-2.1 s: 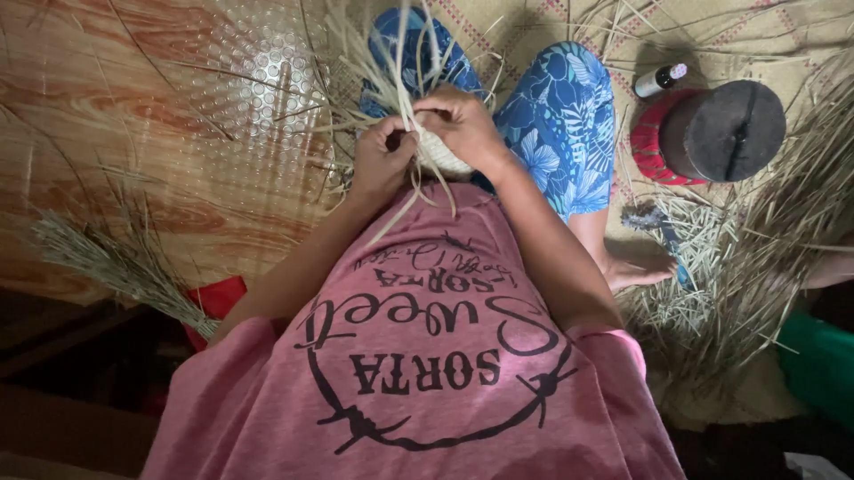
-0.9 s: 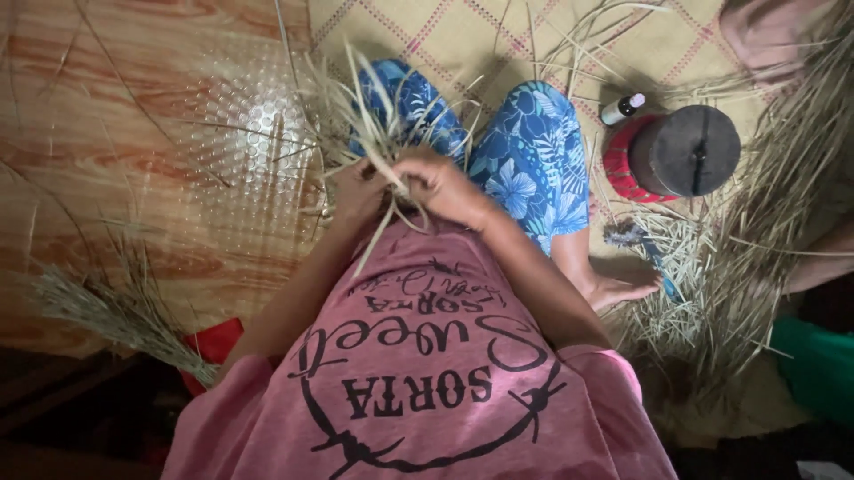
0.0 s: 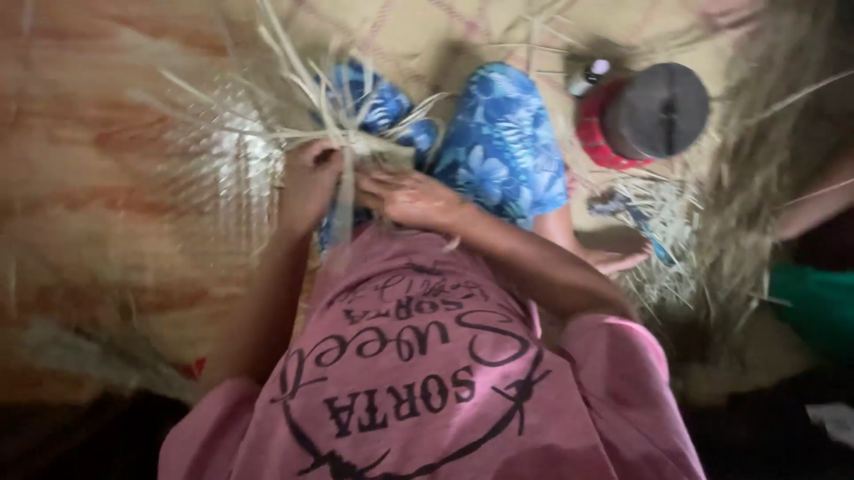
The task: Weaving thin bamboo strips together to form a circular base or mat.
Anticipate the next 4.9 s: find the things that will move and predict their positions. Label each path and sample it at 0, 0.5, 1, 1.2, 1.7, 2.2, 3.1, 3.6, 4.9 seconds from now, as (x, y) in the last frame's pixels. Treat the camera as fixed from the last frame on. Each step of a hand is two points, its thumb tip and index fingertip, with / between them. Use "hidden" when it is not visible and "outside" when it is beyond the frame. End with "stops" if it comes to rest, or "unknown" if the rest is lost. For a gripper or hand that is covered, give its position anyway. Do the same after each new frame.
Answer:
small pale woven basket with loose strips: (371, 152) (351, 171) (340, 168) (344, 168) (331, 172) (322, 169) (338, 172) (353, 177) (356, 177)
left hand: (344, 157)/(345, 151) (342, 169)/(337, 167) (324, 158)/(321, 155) (322, 143)/(303, 126) (309, 153)/(309, 146) outside (320, 170)/(328, 173) (323, 177)/(327, 167) (329, 175)/(326, 165)
right hand: (364, 202)/(355, 197) (347, 148)/(314, 154) (328, 153)/(311, 145) (331, 144)/(321, 139) (313, 157)/(288, 156) (332, 179)/(308, 158) (321, 168)/(315, 158) (327, 161)/(329, 155) (338, 166)/(323, 159)

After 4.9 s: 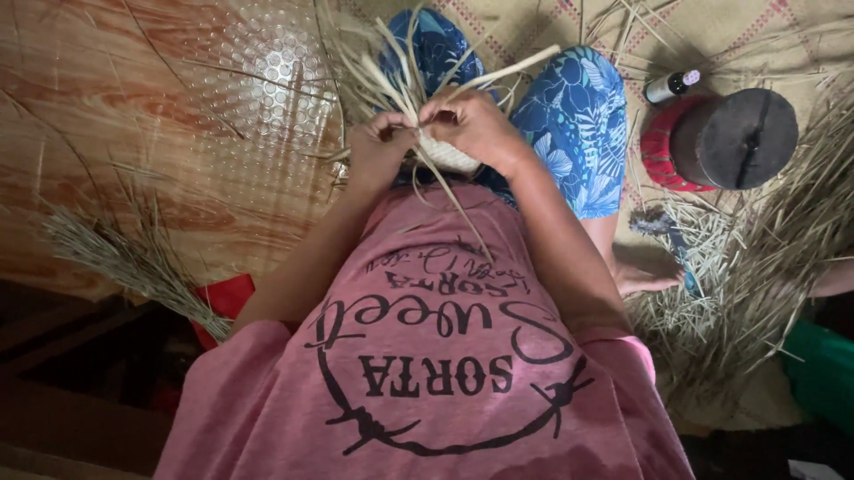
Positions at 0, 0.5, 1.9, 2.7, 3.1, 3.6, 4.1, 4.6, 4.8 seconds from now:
small pale woven basket with loose strips: (443, 147) (434, 140) (437, 137) (433, 130) (431, 136) (442, 128) (445, 122) (438, 117) (440, 115)
left hand: (415, 137)/(415, 126) (411, 133)/(416, 126) (424, 132)/(425, 131) (413, 130)/(402, 110) (412, 130)/(408, 105) (382, 108)/(400, 115) (175, 141)/(205, 142) (397, 119)/(390, 119) (394, 121)/(399, 115)
right hand: (431, 131)/(420, 120) (425, 161)/(413, 161) (428, 167)/(432, 177) (455, 123)/(436, 113) (418, 117)/(420, 113) (363, 186)/(361, 161) (420, 150)/(433, 154) (421, 152)/(421, 146) (423, 142)/(424, 134)

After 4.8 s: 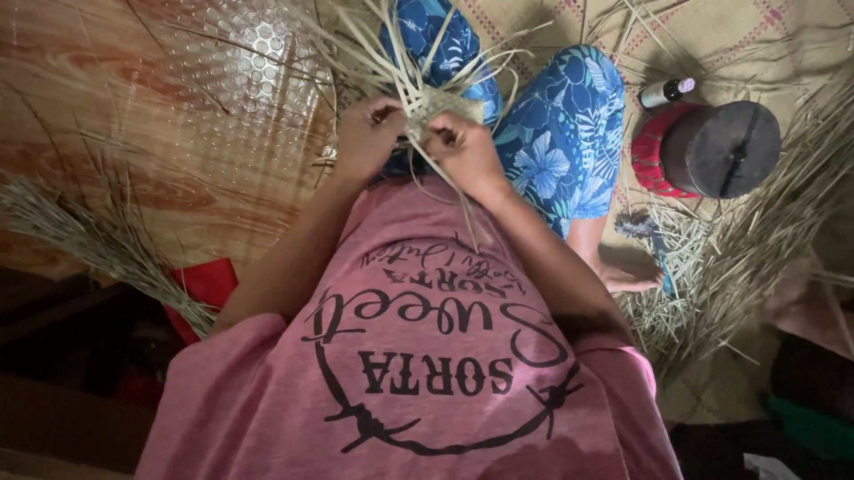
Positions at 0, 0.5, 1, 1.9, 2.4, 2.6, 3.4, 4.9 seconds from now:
small pale woven basket with loose strips: (446, 113) (437, 125) (443, 128) (442, 130) (450, 132) (445, 131) (464, 136) (460, 137)
left hand: (398, 115)/(404, 109) (413, 128)/(405, 121) (413, 133)/(417, 126) (418, 122)/(422, 123) (425, 127)/(429, 124) (425, 124)/(429, 119) (427, 126)/(432, 117) (425, 130)/(430, 126)
right hand: (428, 139)/(428, 131) (441, 108)/(434, 113) (446, 103)/(437, 105) (458, 114)/(438, 98) (431, 101)/(428, 93) (442, 121)/(452, 128) (439, 94)/(437, 71) (447, 98)/(439, 103)

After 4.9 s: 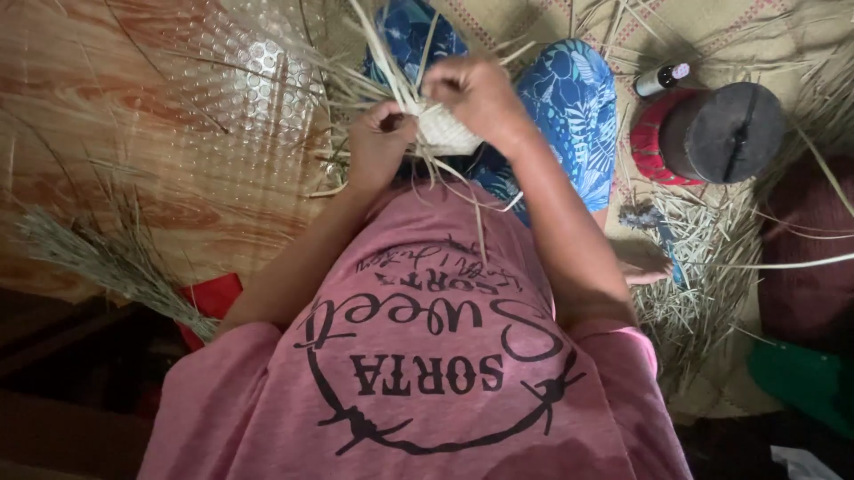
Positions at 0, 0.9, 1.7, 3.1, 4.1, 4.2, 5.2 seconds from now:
small pale woven basket with loose strips: (446, 129) (440, 118) (445, 111) (439, 100) (421, 108) (418, 111) (418, 116)
left hand: (411, 125)/(415, 121) (420, 114)/(426, 106) (406, 121)/(395, 90) (395, 108)/(386, 90) (388, 110)/(383, 112) (387, 112)/(385, 111) (389, 117)/(389, 115)
right hand: (429, 91)/(421, 97) (440, 157)/(423, 140) (391, 120)/(391, 135) (398, 132)/(402, 140) (418, 113)/(413, 121) (423, 100)/(424, 113) (412, 94)/(412, 94)

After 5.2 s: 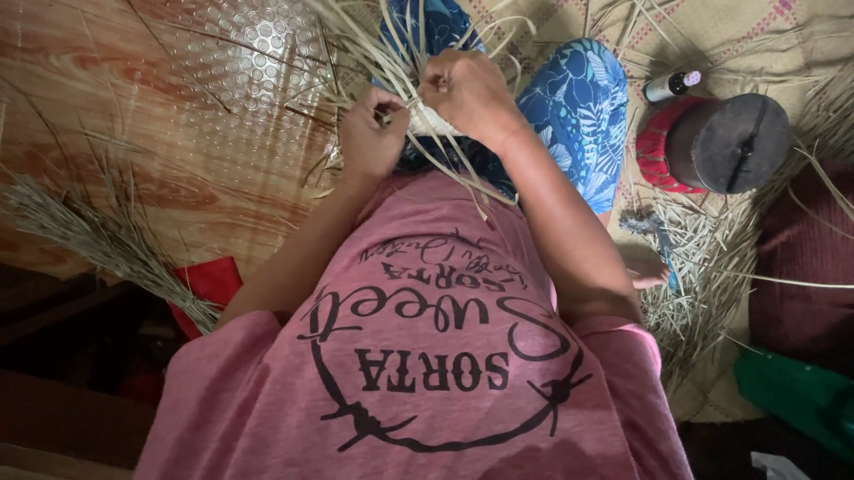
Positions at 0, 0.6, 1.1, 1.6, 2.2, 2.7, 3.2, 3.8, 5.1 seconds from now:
small pale woven basket with loose strips: (432, 115) (430, 112) (438, 115) (439, 115) (447, 112) (447, 110) (450, 115) (456, 117) (463, 113)
left hand: (402, 114)/(402, 111) (396, 108)/(403, 106) (417, 119)/(411, 118) (415, 120)/(419, 118) (413, 109)/(419, 109) (414, 108)/(418, 106) (420, 109)/(425, 101) (425, 113)/(427, 105) (426, 114)/(424, 106)
right hand: (428, 91)/(428, 92) (427, 86)/(427, 87) (429, 84)/(431, 83) (440, 89)/(440, 93) (468, 99)/(468, 68) (442, 120)/(423, 104) (432, 77)/(437, 78) (434, 76)/(449, 83) (458, 166)/(451, 157)

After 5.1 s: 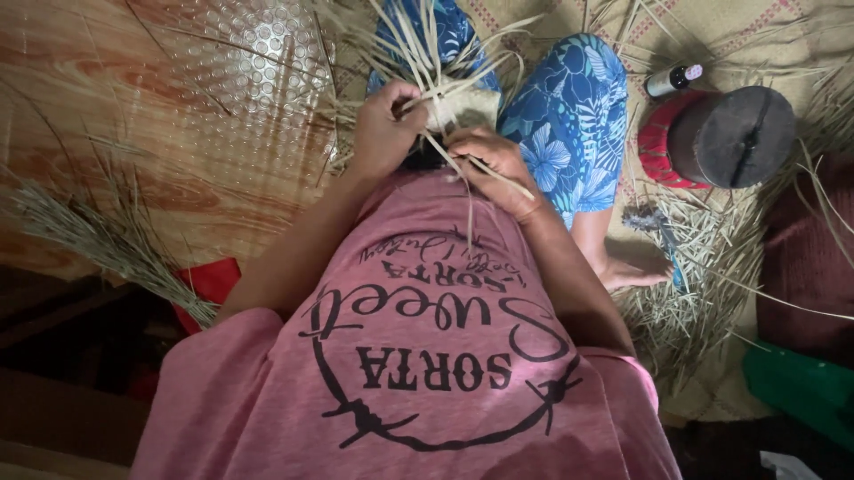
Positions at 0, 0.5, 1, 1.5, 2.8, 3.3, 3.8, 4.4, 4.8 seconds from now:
small pale woven basket with loose strips: (462, 109) (454, 111) (458, 113) (449, 114) (459, 97) (453, 86) (457, 97) (464, 107) (461, 106)
left hand: (424, 111)/(423, 103) (414, 107)/(416, 99) (416, 113)/(422, 103) (403, 92)/(395, 73) (417, 95)/(417, 89) (411, 92)/(409, 81) (413, 100)/(412, 87) (424, 112)/(423, 102) (422, 111)/(422, 108)
right hand: (456, 163)/(450, 154) (474, 189)/(475, 178) (527, 113)/(522, 99) (445, 98)/(444, 98) (526, 93)/(517, 85) stops

